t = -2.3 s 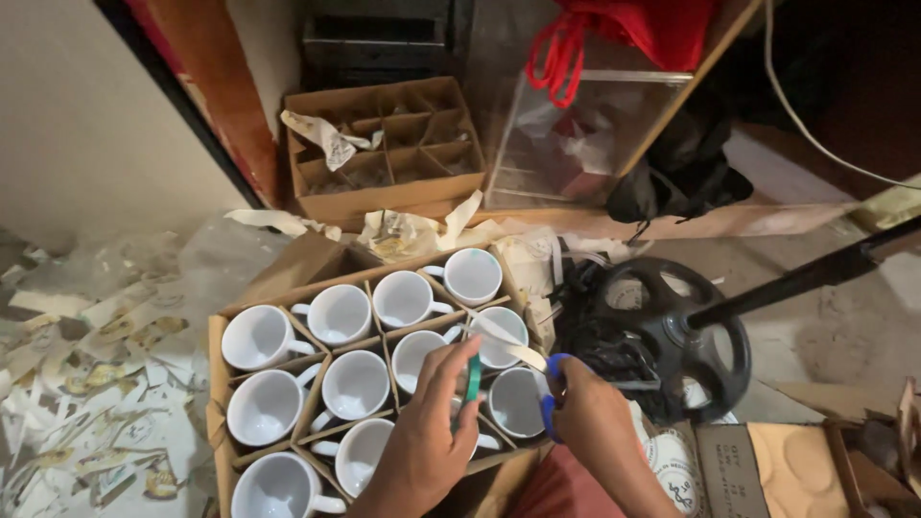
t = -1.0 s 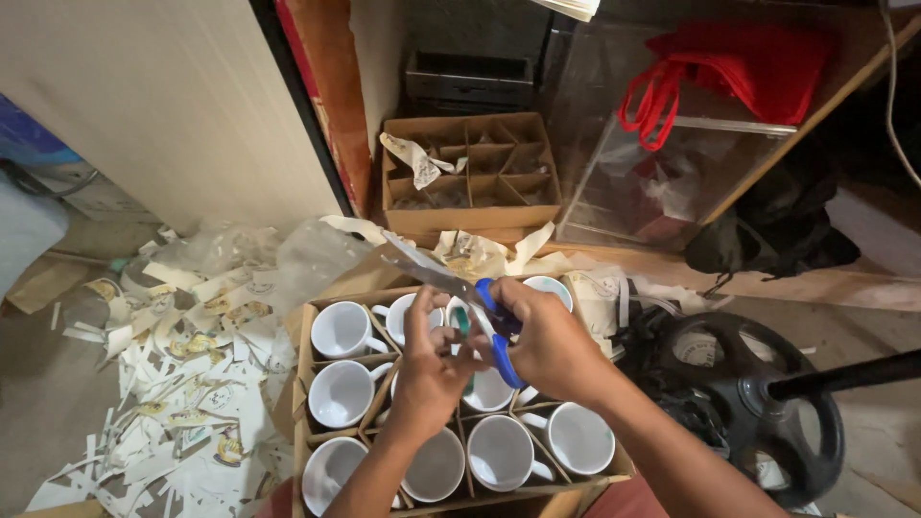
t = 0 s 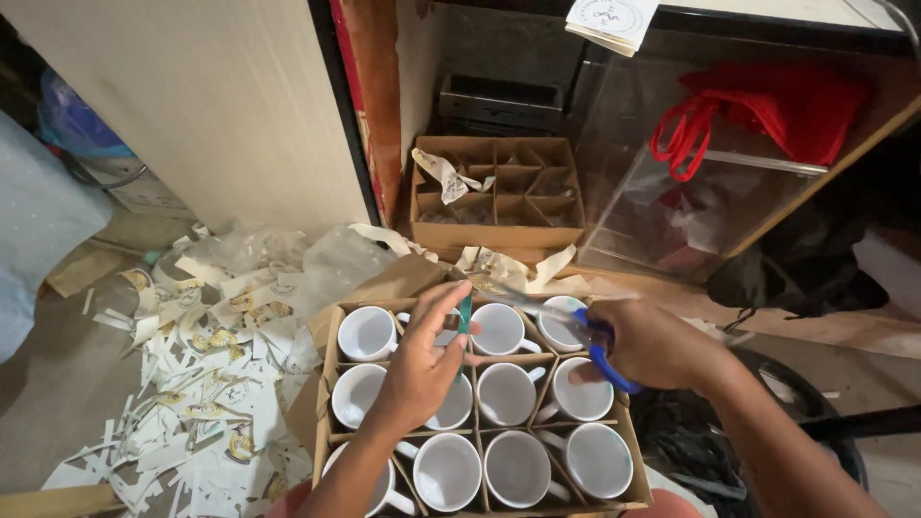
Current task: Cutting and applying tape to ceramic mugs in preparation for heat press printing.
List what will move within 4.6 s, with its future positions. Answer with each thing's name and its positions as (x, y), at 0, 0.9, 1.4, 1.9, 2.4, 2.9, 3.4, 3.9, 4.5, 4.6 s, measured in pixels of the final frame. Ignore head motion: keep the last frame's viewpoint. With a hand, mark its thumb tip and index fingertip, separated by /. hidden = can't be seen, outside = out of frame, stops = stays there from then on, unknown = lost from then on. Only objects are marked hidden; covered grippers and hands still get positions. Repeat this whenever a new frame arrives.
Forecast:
blue-handled scissors: (564, 319) (549, 322) (543, 263) (490, 250) (469, 283) (484, 257) (469, 276) (466, 273) (479, 258) (479, 256)
green tape roll: (463, 315) (477, 330) (483, 323) (480, 322) (424, 344) (446, 338) (458, 339) (460, 337) (470, 341) (471, 340)
left hand: (462, 339)/(470, 283) (480, 341)/(500, 289) (482, 350)/(474, 277) (487, 346)/(474, 280) (431, 364)/(406, 305) (455, 371)/(433, 295) (471, 364)/(440, 291) (473, 366)/(436, 286) (475, 358)/(475, 321) (475, 356)/(481, 313)
right hand: (565, 383)/(602, 348) (545, 378)/(576, 343) (539, 317)/(548, 292) (494, 292)/(511, 275) (500, 292)/(497, 280) (477, 311)/(483, 292) (468, 332)/(475, 308) (467, 324)/(477, 303) (477, 309)/(487, 289) (477, 309)/(488, 289)

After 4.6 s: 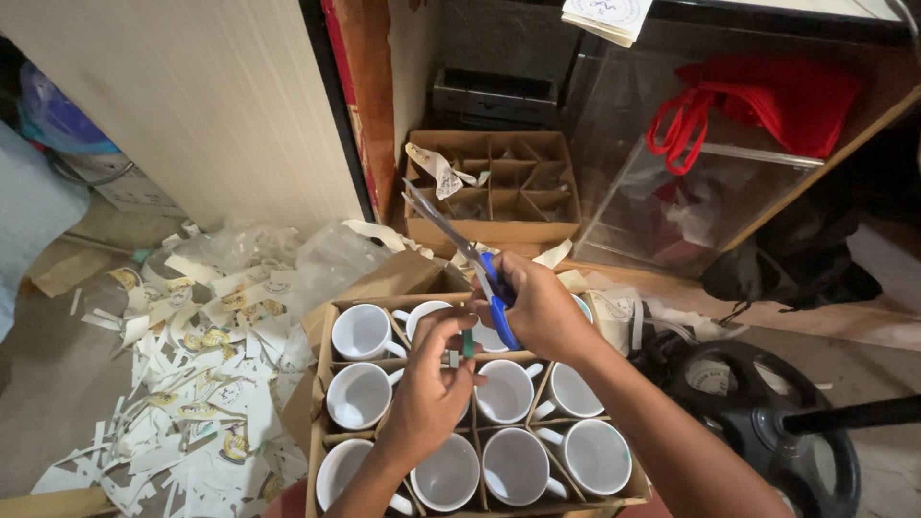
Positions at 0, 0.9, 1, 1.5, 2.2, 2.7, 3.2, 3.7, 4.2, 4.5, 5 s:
blue-handled scissors: (473, 256) (563, 339) (560, 338) (537, 333) (504, 271) (490, 270) (496, 262) (467, 284) (488, 257) (478, 254) (556, 319)
green tape roll: (466, 342) (459, 331) (464, 332) (473, 339) (490, 343) (441, 335) (437, 337) (454, 338) (462, 344) (466, 344) (440, 331)
left hand: (470, 359)/(476, 314) (453, 353)/(468, 299) (460, 353)/(477, 299) (470, 351)/(492, 299) (483, 371)/(481, 297) (445, 359)/(427, 297) (440, 367)/(421, 297) (462, 372)/(438, 291) (468, 364)/(461, 328) (468, 365)/(475, 315) (437, 357)/(443, 296)
right hand: (471, 311)/(483, 290) (572, 401)/(597, 354) (564, 399)/(586, 349) (539, 384)/(563, 342) (499, 319)/(513, 294) (512, 295)/(515, 285) (517, 292)/(525, 274) (459, 337)/(471, 319) (474, 314)/(485, 290) (474, 311)/(485, 289) (545, 371)/(588, 335)

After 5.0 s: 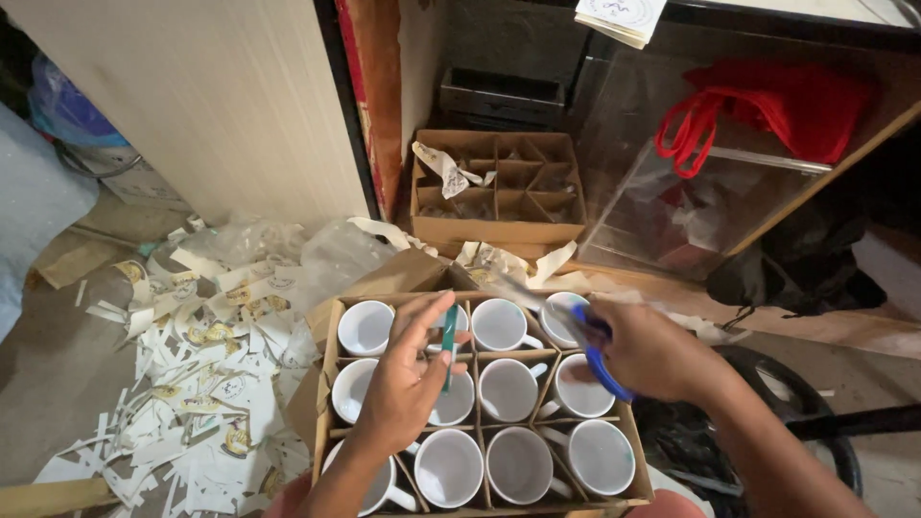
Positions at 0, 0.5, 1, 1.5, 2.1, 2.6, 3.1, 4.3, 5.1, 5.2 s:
blue-handled scissors: (564, 319) (550, 340) (537, 339) (527, 268) (505, 288) (483, 347) (520, 273) (522, 258) (551, 295) (575, 345)
green tape roll: (449, 329) (462, 344) (469, 347) (485, 344) (443, 333) (396, 333) (455, 344) (489, 350) (465, 336) (461, 336)
left hand: (445, 355)/(452, 294) (463, 360)/(482, 304) (465, 360)/(488, 306) (478, 376)/(475, 295) (447, 356)/(424, 293) (405, 351)/(362, 294) (463, 383)/(430, 297) (491, 374)/(498, 325) (463, 360)/(469, 302) (457, 358)/(463, 302)
right hand: (553, 371)/(596, 335) (552, 401)/(578, 356) (539, 386)/(565, 353) (514, 323)/(524, 296) (507, 329)/(521, 306) (528, 361)/(524, 349) (503, 334)/(512, 314) (503, 314)/(512, 292) (540, 354)/(571, 328) (568, 403)/(605, 361)

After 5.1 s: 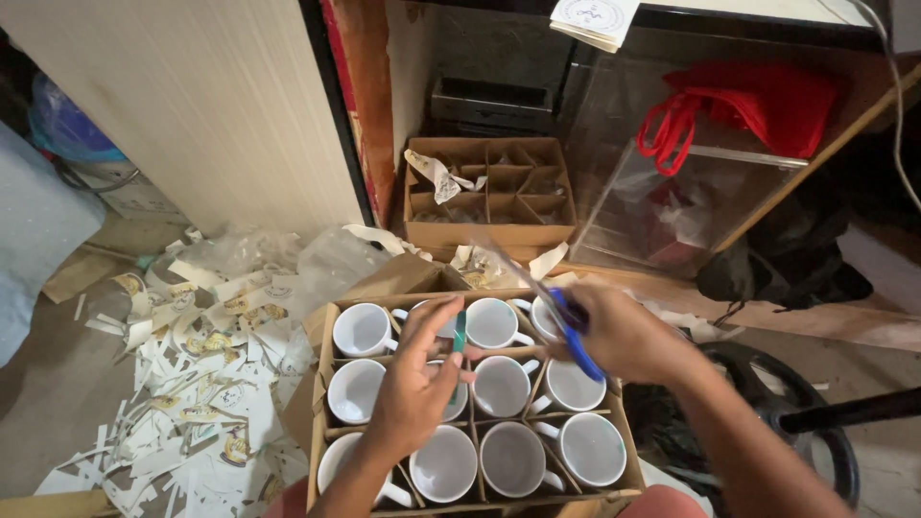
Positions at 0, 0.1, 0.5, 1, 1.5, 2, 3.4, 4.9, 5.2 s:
blue-handled scissors: (541, 292) (567, 340) (548, 343) (532, 339) (527, 269) (511, 289) (489, 280) (539, 280) (559, 348)
green tape roll: (459, 334) (455, 334) (469, 345) (466, 347) (481, 349) (465, 357) (469, 342) (465, 343) (458, 341)
left hand: (457, 357)/(462, 301) (452, 355)/(456, 300) (466, 366)/(485, 308) (465, 358)/(484, 305) (473, 377)/(474, 304) (463, 378)/(459, 314) (474, 380)/(449, 296) (464, 364)/(467, 308) (453, 365)/(464, 306)
right hand: (532, 349)/(562, 323) (561, 397)/(596, 355) (553, 404)/(580, 360) (538, 390)/(562, 354) (512, 325)/(523, 302) (508, 336)/(519, 320) (474, 336)/(490, 307) (532, 335)/(560, 312) (563, 414)/(598, 370)

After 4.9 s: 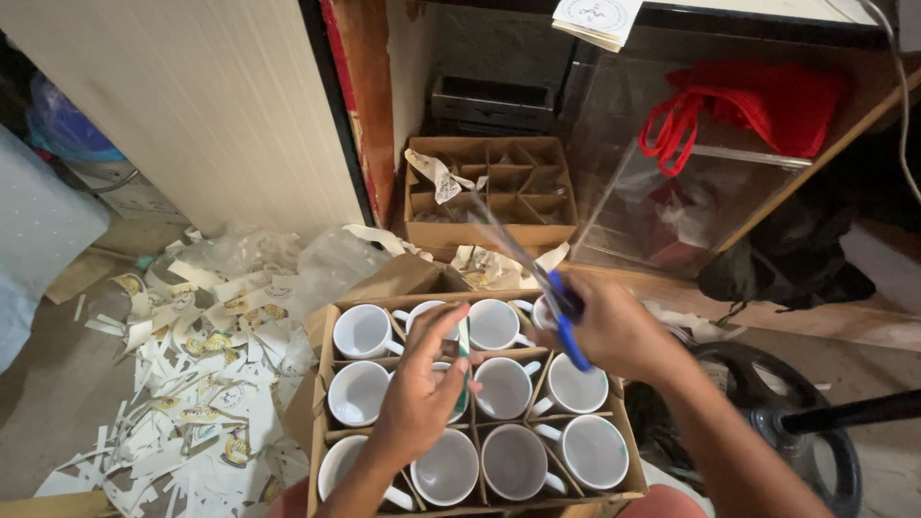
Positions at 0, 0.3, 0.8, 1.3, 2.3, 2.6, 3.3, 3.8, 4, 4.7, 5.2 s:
blue-handled scissors: (538, 276) (558, 344) (541, 341) (533, 341) (514, 305) (494, 405) (546, 300) (493, 271) (494, 280) (507, 255) (544, 283)
green tape roll: (463, 340) (456, 337) (464, 347) (465, 349) (471, 355) (402, 336) (433, 337) (478, 334) (478, 333) (490, 351) (468, 337)
left hand: (463, 361)/(466, 305) (452, 361)/(463, 303) (462, 358)/(481, 306) (466, 363)/(485, 307) (471, 382)/(465, 312) (403, 347)/(379, 291) (441, 366)/(411, 292) (486, 372)/(462, 287) (487, 374)/(456, 285) (492, 376)/(499, 325) (465, 364)/(470, 301)
right hand: (531, 331)/(559, 309) (562, 411)/(597, 366) (545, 404)/(576, 361) (538, 398)/(565, 360) (513, 348)/(523, 321) (519, 421)/(525, 400) (538, 350)/(544, 344) (487, 321)/(497, 299) (496, 328)/(503, 310) (499, 313)/(508, 286) (533, 342)/(558, 313)

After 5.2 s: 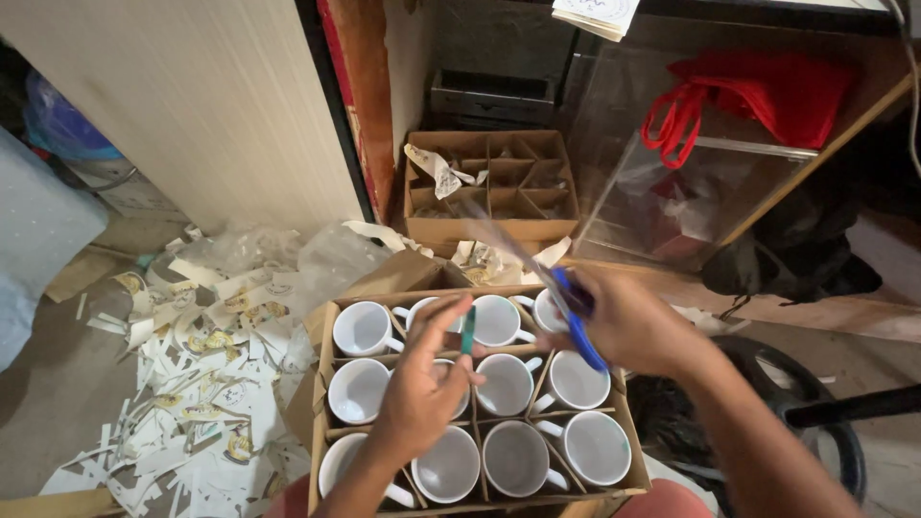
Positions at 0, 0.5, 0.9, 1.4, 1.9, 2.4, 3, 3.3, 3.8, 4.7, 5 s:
blue-handled scissors: (544, 276) (555, 338) (542, 333) (544, 286) (495, 275) (519, 410) (542, 297) (471, 277) (449, 286) (519, 298) (536, 326)
green tape roll: (468, 331) (465, 337) (471, 341) (480, 335) (488, 346) (413, 327) (438, 336) (452, 336) (439, 334) (430, 333) (431, 331)
left hand: (465, 358)/(470, 295) (462, 357)/(479, 297) (470, 358)/(492, 301) (471, 366)/(465, 288) (479, 379)/(482, 296) (411, 350)/(394, 286) (439, 370)/(408, 287) (457, 376)/(424, 289) (459, 361)/(421, 294) (431, 356)/(432, 296) (430, 358)/(435, 298)
right hand: (534, 335)/(559, 306) (559, 405)/(589, 355) (539, 398)/(576, 350) (535, 351)/(574, 329) (499, 318)/(510, 293) (551, 437)/(548, 409) (519, 356)/(535, 336) (457, 335)/(473, 301) (450, 347)/(460, 321) (519, 354)/(563, 319) (546, 393)/(574, 341)

